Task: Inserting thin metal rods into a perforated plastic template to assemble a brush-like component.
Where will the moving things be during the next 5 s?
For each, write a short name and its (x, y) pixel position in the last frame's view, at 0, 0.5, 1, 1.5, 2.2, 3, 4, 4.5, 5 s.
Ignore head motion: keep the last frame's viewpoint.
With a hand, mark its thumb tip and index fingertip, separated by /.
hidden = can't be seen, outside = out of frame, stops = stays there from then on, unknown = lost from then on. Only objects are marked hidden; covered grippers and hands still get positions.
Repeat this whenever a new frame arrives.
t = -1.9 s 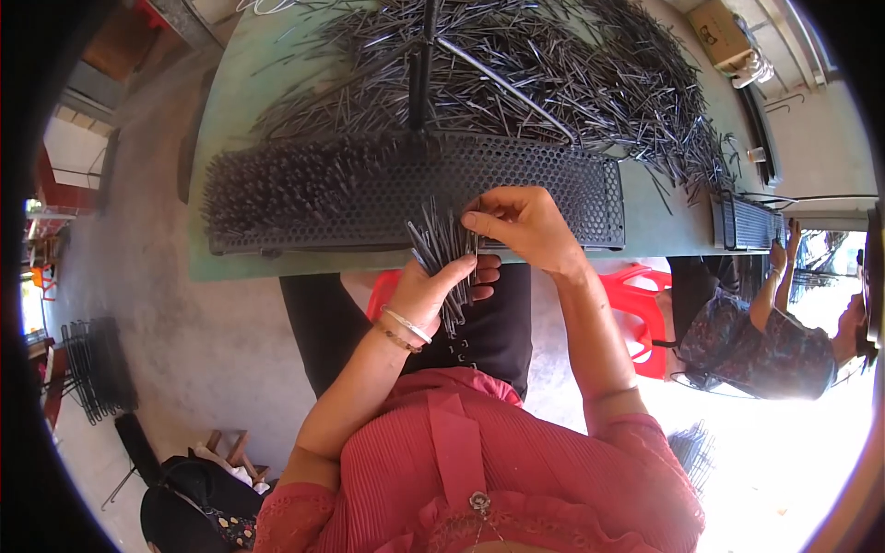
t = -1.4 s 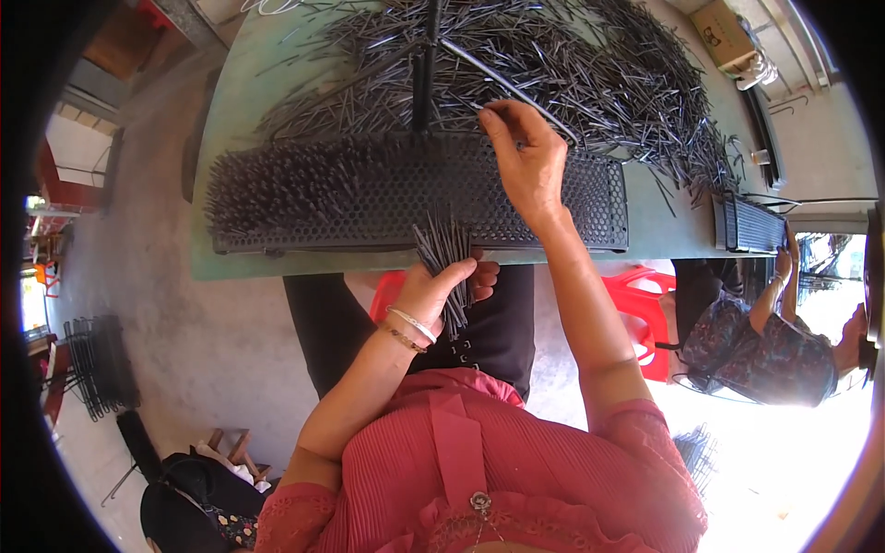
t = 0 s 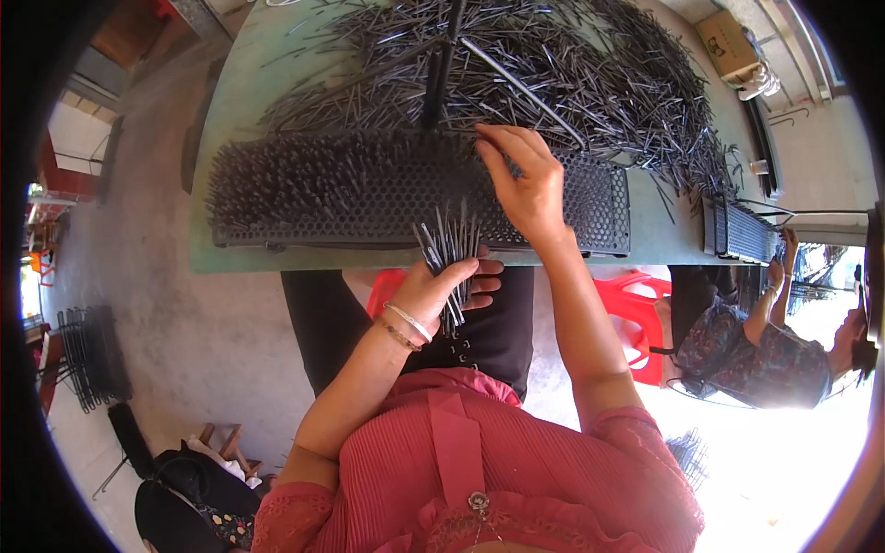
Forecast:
left hand: (472, 261)/(483, 253) (474, 254)/(485, 249) (479, 263)/(488, 259) (479, 264)/(488, 260) (478, 263)/(487, 259) (481, 260)/(490, 258) (481, 259)/(493, 248) (468, 250)/(480, 247) (457, 250)/(470, 247)
right hand: (485, 146)/(485, 128) (511, 175)/(502, 185) (536, 113)/(536, 107) (520, 120)/(520, 109) (504, 134)/(500, 121) (516, 141)/(513, 128) (483, 218)/(480, 221) (493, 199)/(493, 201) (546, 132)/(540, 125)

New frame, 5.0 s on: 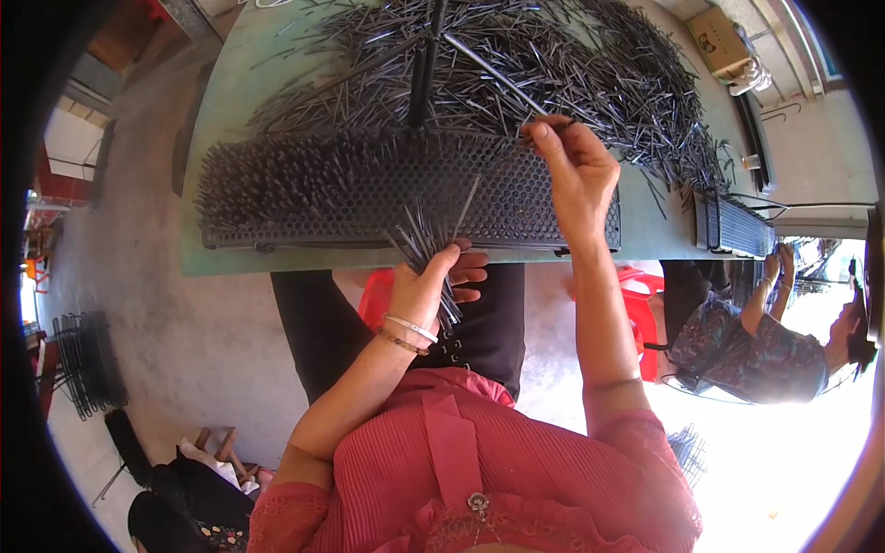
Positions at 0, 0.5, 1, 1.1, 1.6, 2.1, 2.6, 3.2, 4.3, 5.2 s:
bundle of thin dark metal rods: (430, 254) (436, 257) (437, 257) (436, 257) (456, 259) (447, 258) (444, 257) (443, 262) (446, 257) (452, 266)
left hand: (450, 248)/(463, 244) (457, 249)/(470, 247) (458, 254)/(471, 252) (458, 251)/(472, 249) (482, 251)/(494, 250) (466, 251)/(477, 253) (466, 253)/(476, 246) (461, 259)/(473, 256) (463, 252)/(476, 239) (475, 264)/(483, 255)
right hand: (539, 128)/(534, 122) (481, 133)/(486, 120) (479, 145)/(479, 130) (489, 143)/(489, 129) (533, 125)/(533, 110) (502, 139)/(503, 128) (479, 196)/(474, 195) (467, 132)/(472, 117) (480, 205)/(472, 213) (488, 128)/(492, 110)

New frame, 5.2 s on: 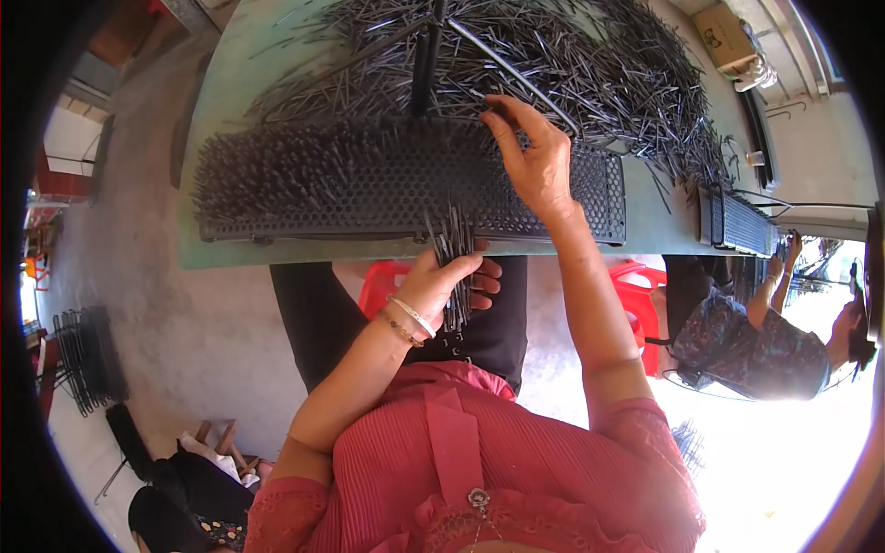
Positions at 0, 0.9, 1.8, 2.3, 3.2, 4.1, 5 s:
bundle of thin dark metal rods: (454, 259) (456, 258) (451, 266) (398, 260) (404, 268) (410, 268) (411, 271)
left hand: (477, 256)/(485, 247) (478, 255)/(490, 247) (471, 268)/(485, 258) (412, 248)/(427, 245) (418, 255)/(434, 253) (426, 258)/(443, 257) (425, 258)/(442, 258)
right hand: (491, 118)/(495, 99) (487, 129)/(489, 118) (462, 210)/(458, 213) (456, 104)/(454, 99) (418, 125)/(420, 111) (437, 112)/(440, 100) (422, 128)/(424, 112)

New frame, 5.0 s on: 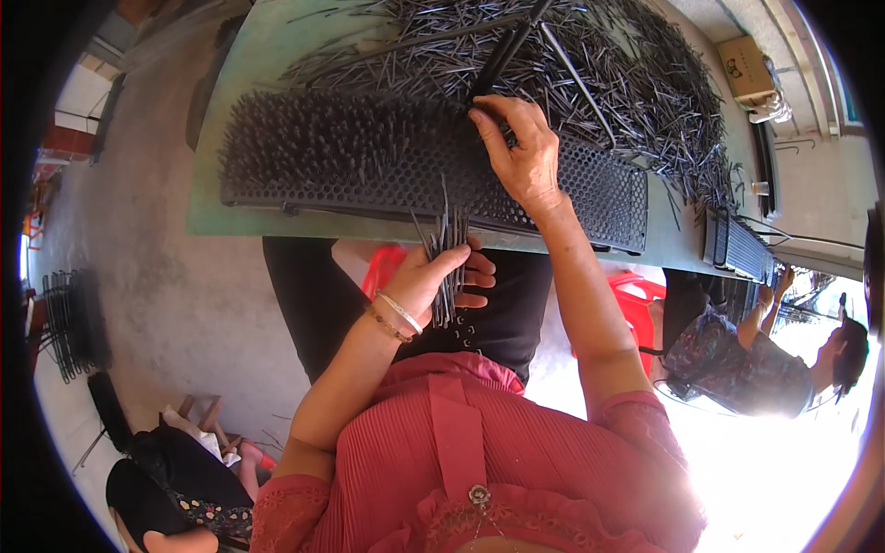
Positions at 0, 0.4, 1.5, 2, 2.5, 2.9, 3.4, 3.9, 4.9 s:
right hand: (479, 118)/(483, 102) (471, 119)/(471, 104) (477, 146)/(482, 131) (482, 171)/(474, 163) (517, 107)/(520, 94) (496, 118)/(500, 105) (481, 197)/(474, 193) (546, 116)/(546, 102) (531, 117)/(536, 105)

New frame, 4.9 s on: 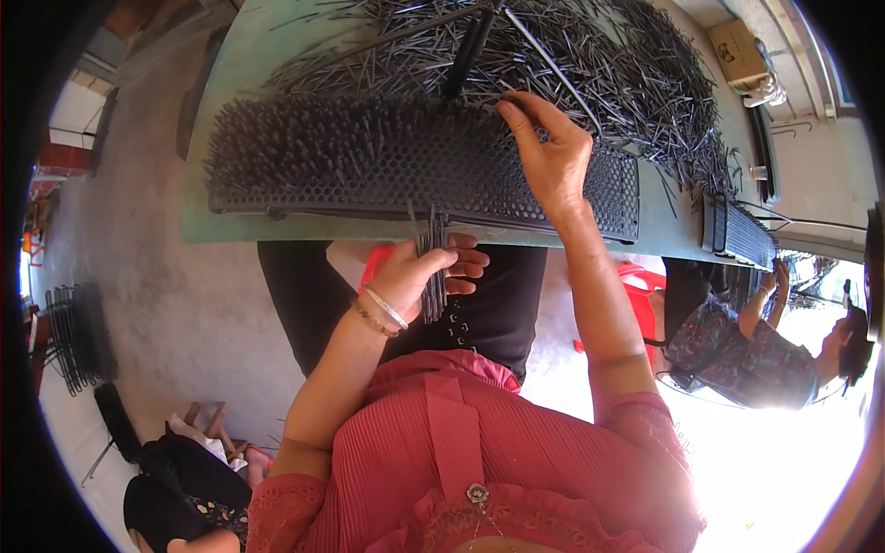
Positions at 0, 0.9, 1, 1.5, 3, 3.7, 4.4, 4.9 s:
bundle of thin dark metal rods: (433, 261) (439, 262) (436, 262) (434, 249) (421, 252) (421, 245) (423, 255) (426, 250)
left hand: (451, 253)/(471, 244) (458, 249)/(476, 246) (456, 249)/(474, 245) (454, 232)/(476, 232) (437, 244)/(454, 248) (434, 227)/(456, 237) (438, 240)/(455, 248) (442, 238)/(458, 242)
right hand: (508, 107)/(514, 95) (483, 125)/(486, 110) (490, 122)/(493, 108) (469, 167)/(470, 162) (433, 114)/(437, 103) (429, 178)/(429, 178) (444, 119)/(449, 106) (444, 112)/(453, 104)

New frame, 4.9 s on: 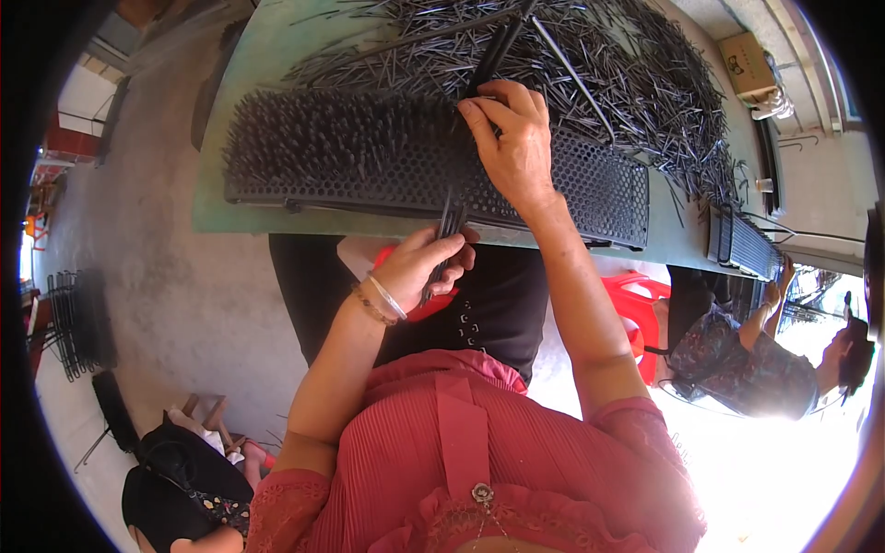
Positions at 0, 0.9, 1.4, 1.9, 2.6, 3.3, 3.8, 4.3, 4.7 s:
left hand: (459, 238)/(473, 243) (456, 234)/(478, 235) (460, 236)/(480, 235) (480, 232)/(500, 233) (476, 237)/(495, 241) (477, 240)/(496, 243) unknown
right hand: (465, 115)/(474, 107) (524, 107)/(527, 102) (486, 144)/(498, 135) (507, 172)/(506, 178) (515, 120)/(519, 110) (506, 122)/(513, 107) (500, 132)/(510, 113) (495, 138)/(506, 118) (497, 138)/(507, 122)

